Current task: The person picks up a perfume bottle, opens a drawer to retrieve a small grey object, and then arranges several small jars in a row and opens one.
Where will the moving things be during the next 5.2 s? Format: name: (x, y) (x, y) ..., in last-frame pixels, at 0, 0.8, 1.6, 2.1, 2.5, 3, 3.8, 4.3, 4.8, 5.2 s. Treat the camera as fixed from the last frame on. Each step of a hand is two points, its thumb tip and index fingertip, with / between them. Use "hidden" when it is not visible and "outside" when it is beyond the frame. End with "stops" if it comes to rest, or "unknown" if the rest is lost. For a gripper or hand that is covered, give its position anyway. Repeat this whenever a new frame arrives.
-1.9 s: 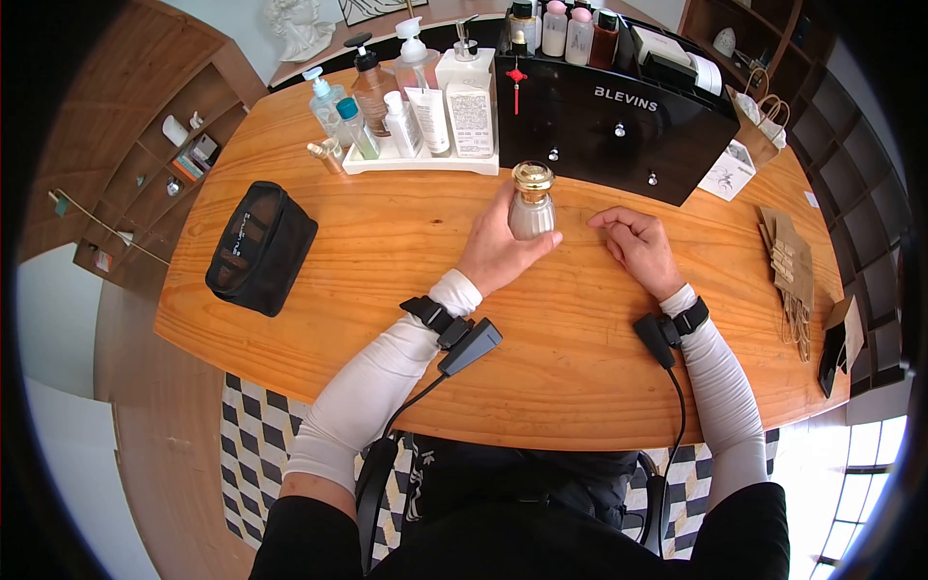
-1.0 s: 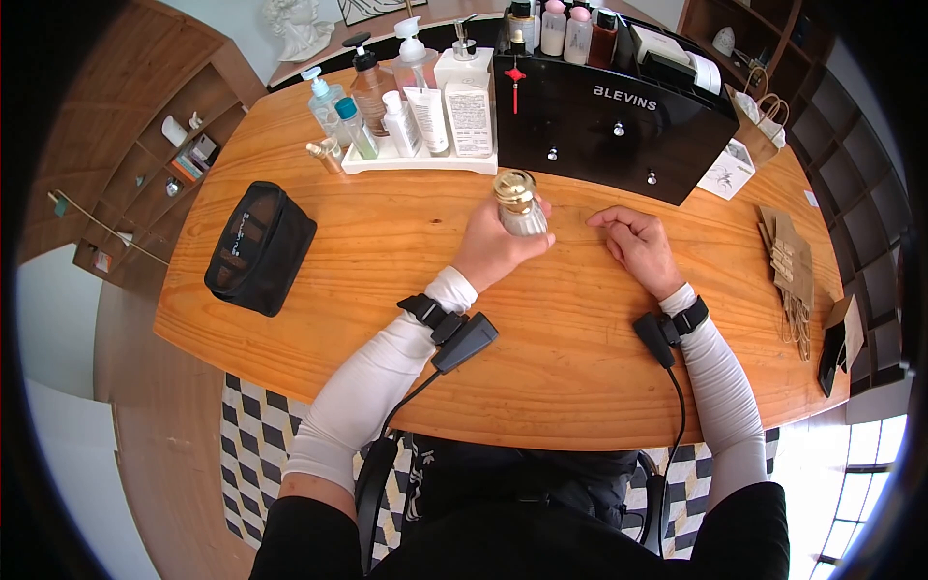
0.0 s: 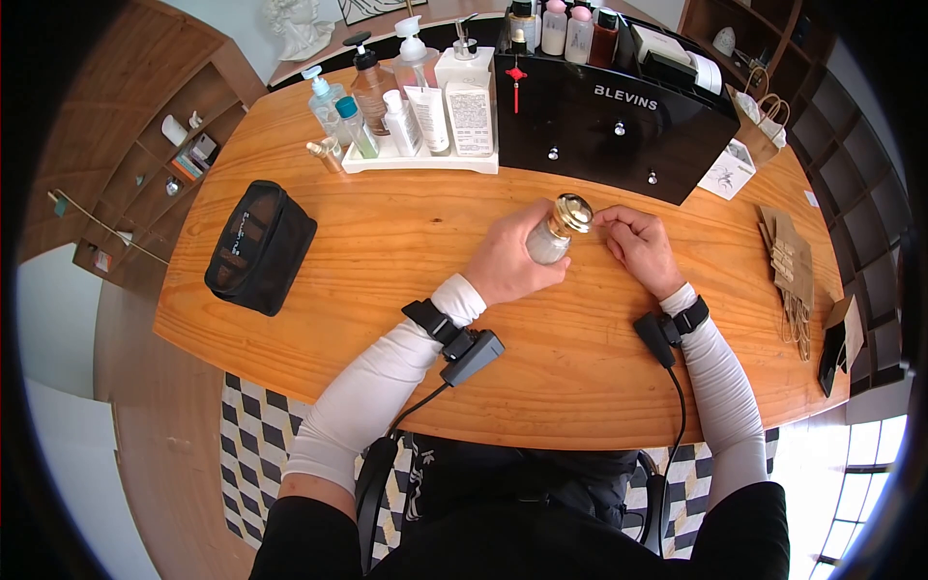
ribbed glass perfume bottle with gold cap: (552, 236) (537, 214) (532, 215) (532, 213) (531, 214) (524, 209) (533, 215) (528, 210) (526, 209) (510, 204)
left hand: (569, 262)/(562, 224) (560, 230)/(542, 195) (552, 228)/(542, 196) (557, 232)/(540, 193) (562, 236)/(547, 201) (555, 227)/(541, 200) (561, 238)/(549, 201) (560, 237)/(545, 197) (557, 230)/(538, 191) (529, 197)/(527, 191)

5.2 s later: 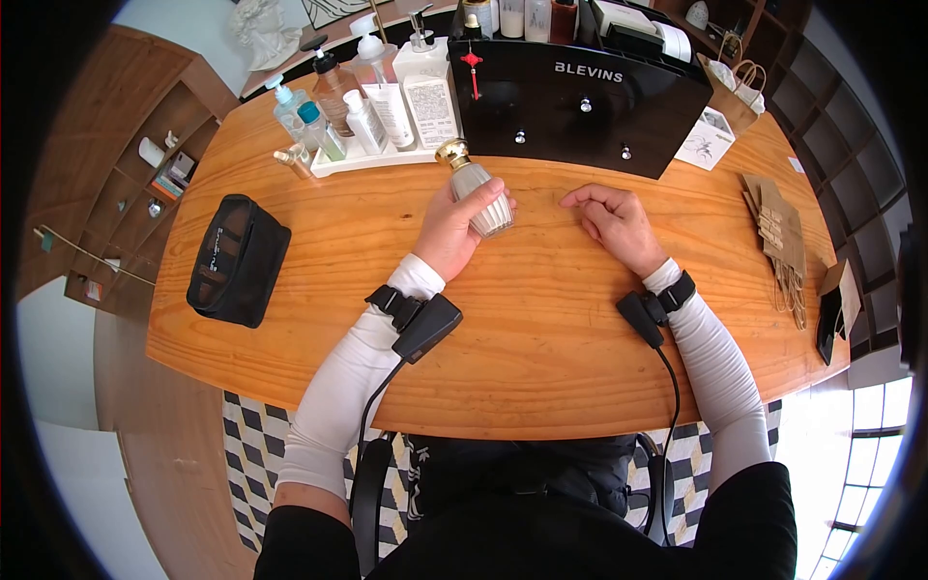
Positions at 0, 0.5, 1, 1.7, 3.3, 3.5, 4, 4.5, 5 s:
ribbed glass perfume bottle with gold cap: (476, 191) (474, 193) (491, 194) (505, 196) (500, 205) stops
left hand: (494, 182)/(493, 177) (462, 168)/(482, 173) (507, 205)/(498, 175) (531, 230)/(513, 178) (498, 208)/(510, 178) (498, 209)/(510, 181) (502, 210)/(512, 184) (509, 208)/(513, 187) (517, 222)/(516, 195)

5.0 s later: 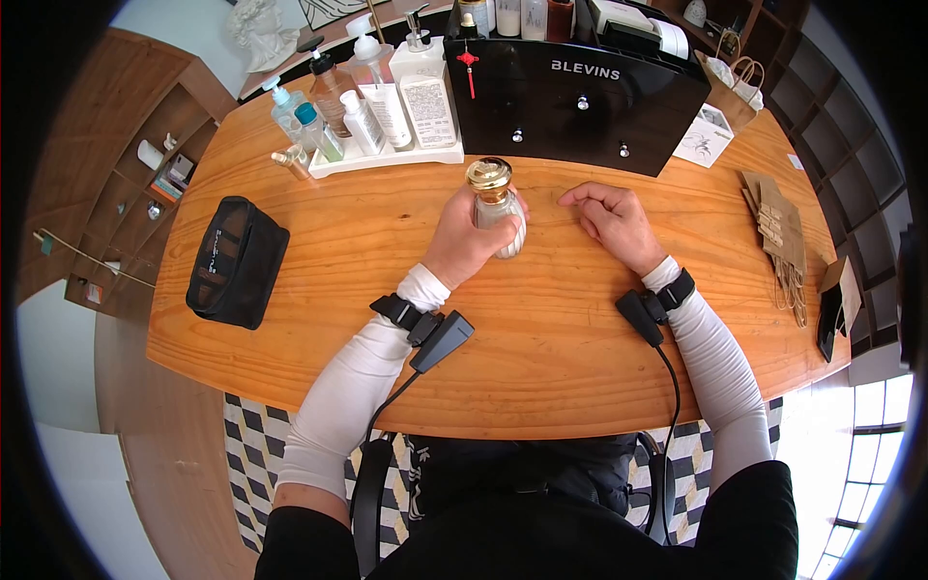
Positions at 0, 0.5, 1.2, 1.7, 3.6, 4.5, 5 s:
ribbed glass perfume bottle with gold cap: (499, 212) (498, 214) (499, 197) (503, 193) (512, 184) (505, 200) (496, 205)
left hand: (515, 221)/(514, 194) (530, 234)/(519, 209) (532, 213)/(500, 185) (525, 210)/(498, 170) (524, 215)/(498, 162) (533, 222)/(503, 177) (533, 225)/(512, 187)

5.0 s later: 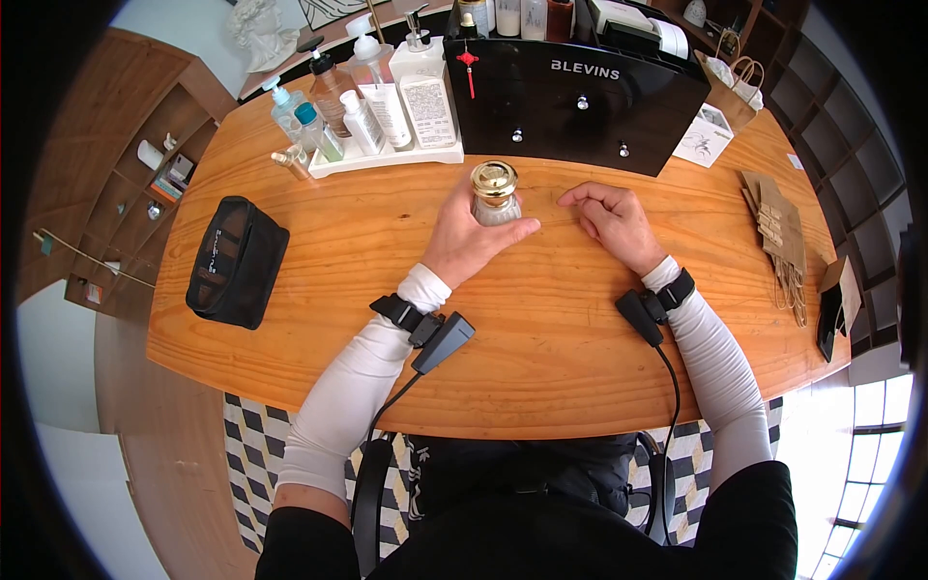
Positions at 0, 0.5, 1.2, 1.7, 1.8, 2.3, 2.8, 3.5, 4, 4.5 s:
left hand: (533, 225)/(512, 187) (529, 221)/(508, 179) (536, 226)/(504, 183) (529, 218)/(509, 182) (529, 219)/(512, 188) (526, 210)/(512, 198) (527, 207)/(510, 182) (519, 205)/(517, 175) (531, 222)/(509, 194) (532, 220)/(523, 203)

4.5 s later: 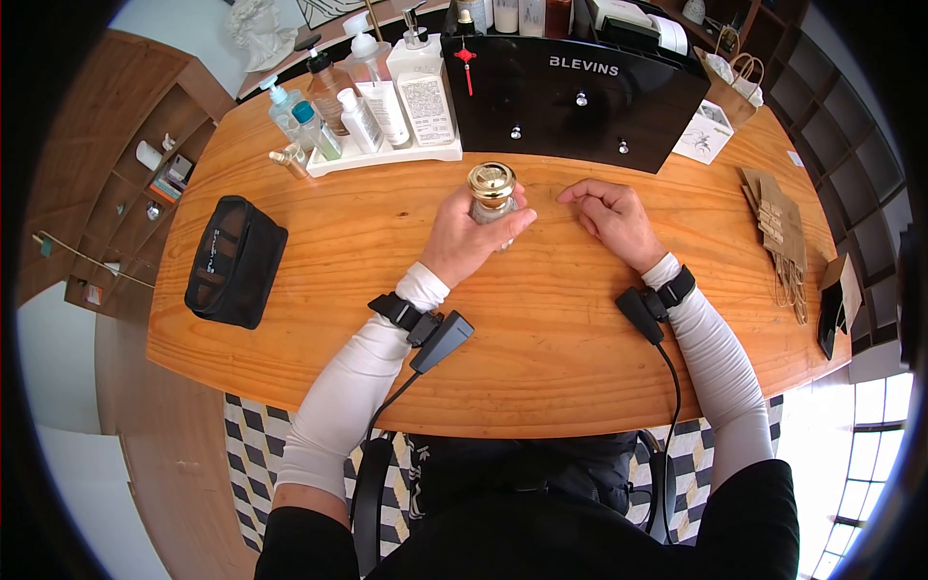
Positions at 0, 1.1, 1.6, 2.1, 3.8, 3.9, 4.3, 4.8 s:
left hand: (530, 218)/(521, 200) (523, 200)/(507, 181) (523, 208)/(516, 175) (529, 222)/(512, 197) (519, 212)/(509, 210) (519, 210)/(509, 199) (526, 213)/(508, 182) (519, 213)/(512, 198)

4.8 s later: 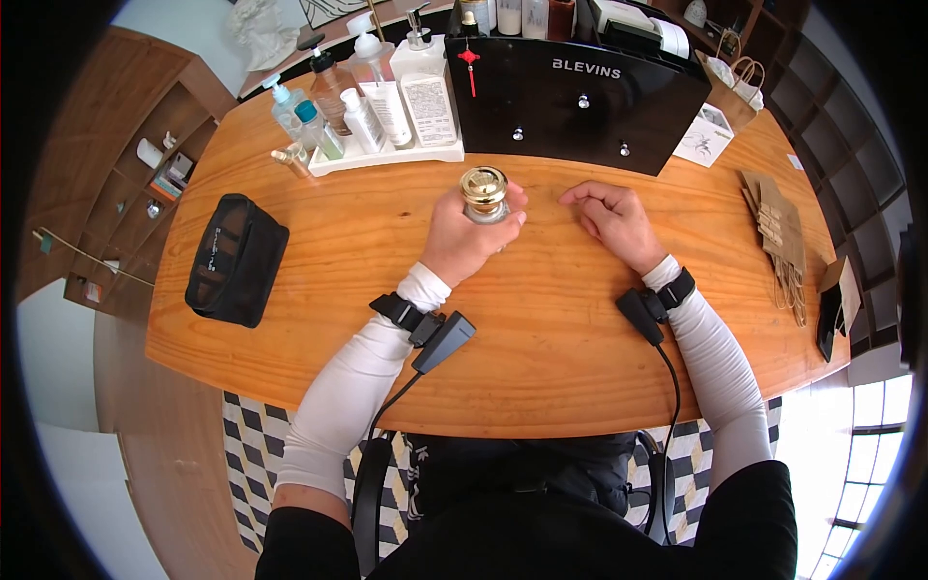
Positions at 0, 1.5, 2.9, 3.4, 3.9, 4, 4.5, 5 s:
ribbed glass perfume bottle with gold cap: (487, 209) (470, 215) (472, 214) (472, 214) (474, 214) (476, 214) (478, 214) (484, 214)
left hand: (521, 214)/(514, 199) (487, 183)/(490, 190) (487, 177)/(491, 188) (489, 178)/(490, 188) (497, 181)/(491, 187) (499, 183)/(492, 187) (509, 192)/(498, 191) (519, 207)/(502, 191)

